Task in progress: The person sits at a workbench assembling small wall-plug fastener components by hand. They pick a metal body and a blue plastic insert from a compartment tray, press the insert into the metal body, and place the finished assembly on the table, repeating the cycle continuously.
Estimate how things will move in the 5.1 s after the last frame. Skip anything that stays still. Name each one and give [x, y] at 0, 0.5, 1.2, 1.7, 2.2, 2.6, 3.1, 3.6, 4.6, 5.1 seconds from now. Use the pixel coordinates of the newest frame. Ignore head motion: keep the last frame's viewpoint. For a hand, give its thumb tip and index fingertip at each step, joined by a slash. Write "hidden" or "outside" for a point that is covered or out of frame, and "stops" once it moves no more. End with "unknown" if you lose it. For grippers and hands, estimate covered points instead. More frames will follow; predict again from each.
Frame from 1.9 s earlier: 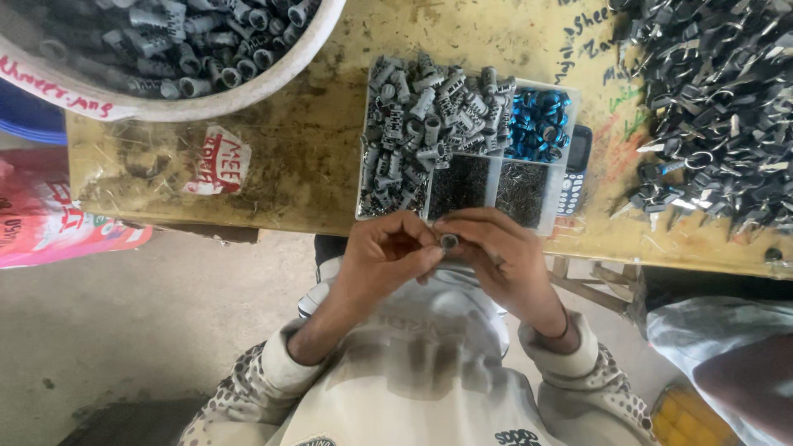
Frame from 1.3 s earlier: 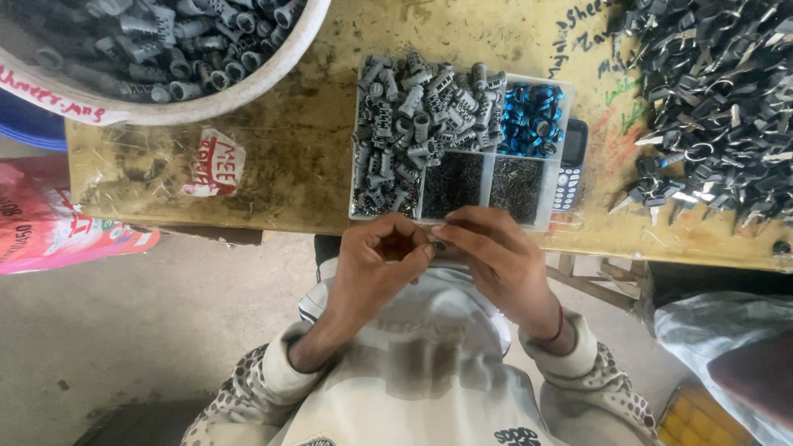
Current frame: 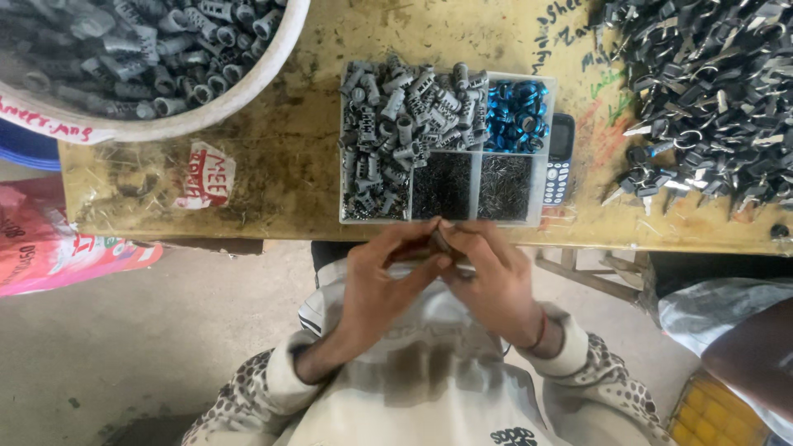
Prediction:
bunch of black-headed keys: [642, 176] [642, 176] [642, 176] [642, 176] [642, 176] [642, 176] [650, 188] [652, 186] [540, 272] [533, 269]
grey slotted metal cylinder: [441, 242] [438, 256] [448, 243] [447, 252] [446, 263] [453, 268] [460, 276] [458, 273] [476, 255] [471, 255]
shiny blue cap: hidden hidden hidden [471, 253] [456, 264] [460, 272] [474, 279] [471, 276] [485, 257] [479, 257]
left hand: [432, 253]/[433, 224] [442, 268]/[445, 254] [442, 263]/[446, 239] [437, 269]/[439, 255] [436, 285]/[451, 266] [461, 279]/[468, 256] [467, 289]/[476, 268] [464, 285]/[474, 267] [473, 267]/[486, 242] [462, 269]/[481, 240]
right hand: [435, 259]/[442, 233] [541, 121]/[544, 116] [482, 270]/[457, 248] [479, 270]/[471, 241] [465, 268]/[462, 246] [467, 277]/[460, 242] [655, 194]/[669, 182] [686, 163]/[687, 132] [542, 287]/[559, 242] [535, 279]/[551, 239]

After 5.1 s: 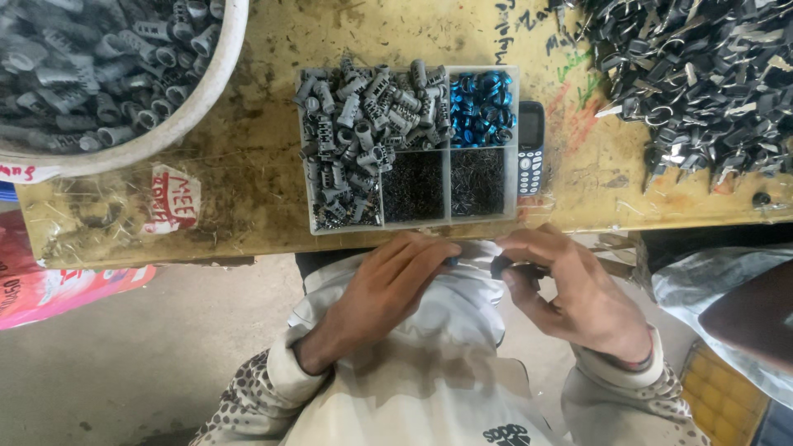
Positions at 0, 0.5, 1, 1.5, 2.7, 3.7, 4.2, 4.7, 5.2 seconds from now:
bunch of black-headed keys: [509, 265] [556, 245] [613, 154] stops
left hand: [436, 273]/[450, 245] [473, 273]/[469, 215] [407, 245]/[417, 215] [399, 246]/[409, 223] [396, 211]/[403, 197] [341, 208]/[349, 197] [324, 212]/[339, 190] [335, 201]/[336, 187] [339, 203]/[329, 197]
right hand: [508, 277]/[517, 238] [555, 240]/[541, 201] [536, 188]/[533, 170] [563, 167]/[558, 147] [557, 150]/[545, 125] [456, 199]/[457, 190] [417, 188]/[422, 179] [411, 182]/[416, 170] [414, 180]/[419, 171]

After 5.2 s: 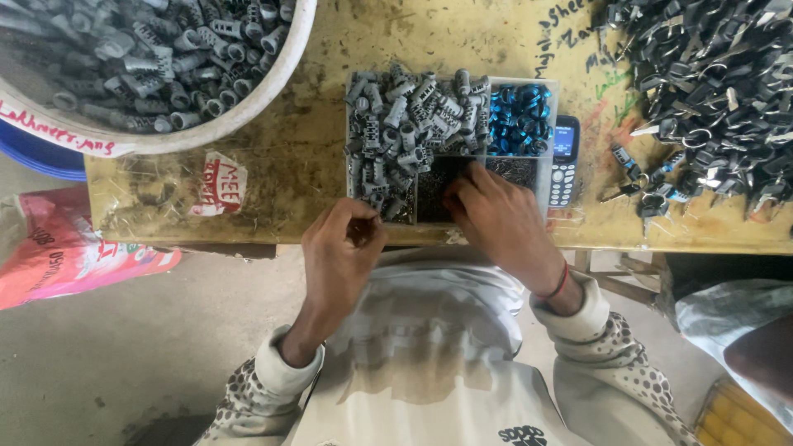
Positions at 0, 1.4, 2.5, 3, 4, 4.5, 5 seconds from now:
left hand: [379, 223]/[371, 217] [450, 249]/[458, 236] [448, 231]/[452, 223] [452, 233]/[458, 225] [441, 265]/[447, 257] [435, 269]/[438, 267] [419, 283]/[423, 282]
right hand: [453, 206]/[459, 198] [466, 242]/[464, 214] [529, 188]/[524, 179] [497, 233]/[495, 223] [459, 262]/[472, 257] [478, 262]/[472, 254] [435, 294]/[425, 272]

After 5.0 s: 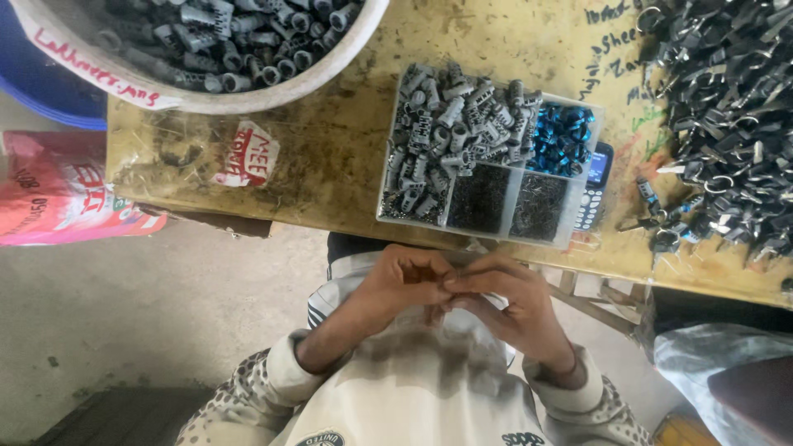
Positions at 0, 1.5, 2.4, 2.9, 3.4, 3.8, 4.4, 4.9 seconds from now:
grey slotted metal cylinder: hidden [466, 256] [483, 281] [477, 269] [470, 276] [481, 262] [499, 272] [495, 291]
shiny blue cap: hidden hidden hidden hidden [576, 147] [562, 218] [505, 276] [500, 296]
left hand: [444, 292]/[448, 292] [459, 263]/[457, 260] [467, 284]/[460, 279] [474, 271]/[470, 269] [468, 287]/[474, 275] [474, 276]/[480, 266] [487, 285]/[494, 274] [498, 301]/[515, 276]
right hand: [458, 305]/[453, 283] [479, 268]/[474, 254] [493, 283]/[495, 269] [495, 277]/[496, 263] [579, 152]/[589, 142] [555, 221]/[548, 213] [517, 277]/[509, 258] [501, 291]/[502, 255]

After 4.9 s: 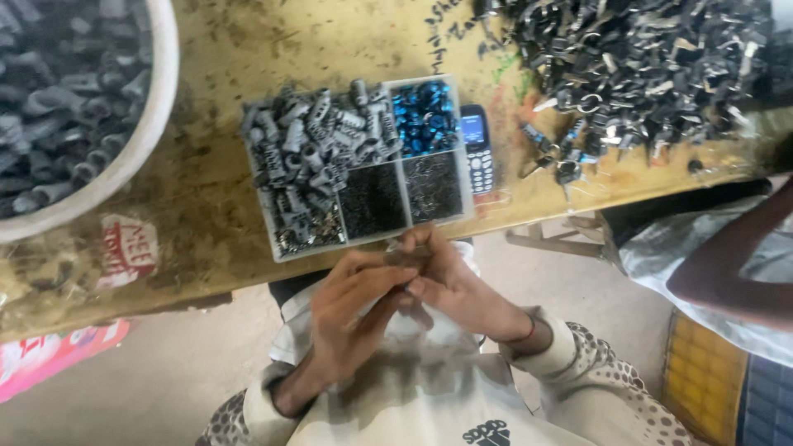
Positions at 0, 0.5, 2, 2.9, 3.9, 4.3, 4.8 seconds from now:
bunch of black-headed keys: [560, 159] [583, 169] [524, 173] [550, 146] stops
left hand: [408, 295]/[407, 268] [407, 299]/[409, 281] [322, 244]/[320, 242] [328, 255]/[310, 253] [360, 243]/[363, 224] [374, 250]/[374, 236] [367, 254]/[373, 244]
right hand: [410, 283]/[403, 248] [610, 165]/[600, 164] [494, 178]/[486, 156] [387, 208]/[382, 199] [387, 231]/[385, 226] [391, 247]/[384, 245] [391, 250]/[385, 222]

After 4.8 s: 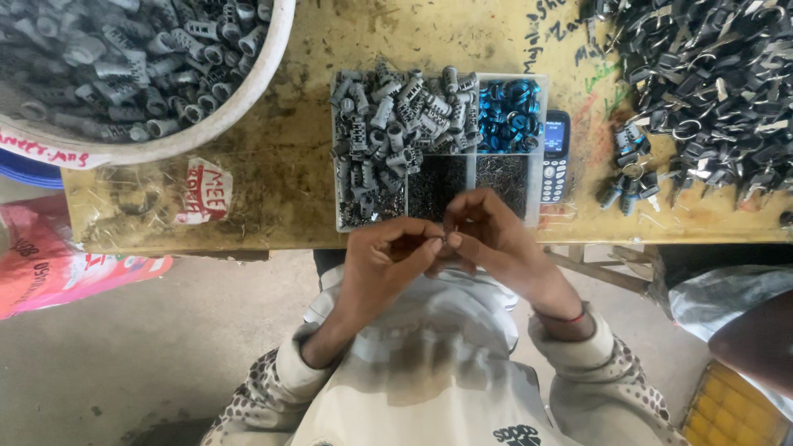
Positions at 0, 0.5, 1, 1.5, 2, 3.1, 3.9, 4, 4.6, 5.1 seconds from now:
grey slotted metal cylinder: hidden hidden hidden hidden hidden [398, 208] [459, 251] [459, 255] [461, 265] [475, 262]
left hand: [433, 241]/[439, 233] [449, 252]/[452, 241] [459, 238]/[463, 230] [446, 238]/[453, 229] [443, 258]/[451, 258] [441, 297]/[444, 287] [448, 261]/[444, 265] [451, 264]/[446, 267] [452, 267]/[451, 265] [471, 274]/[471, 256]
right hand: [458, 242]/[458, 214] [498, 208]/[500, 195] [507, 211]/[508, 206] [467, 239]/[474, 233] [463, 259]/[460, 240] [399, 221]/[395, 200] [471, 258]/[463, 236] [477, 261]/[465, 241] [491, 281]/[473, 261] [478, 289]/[484, 247]

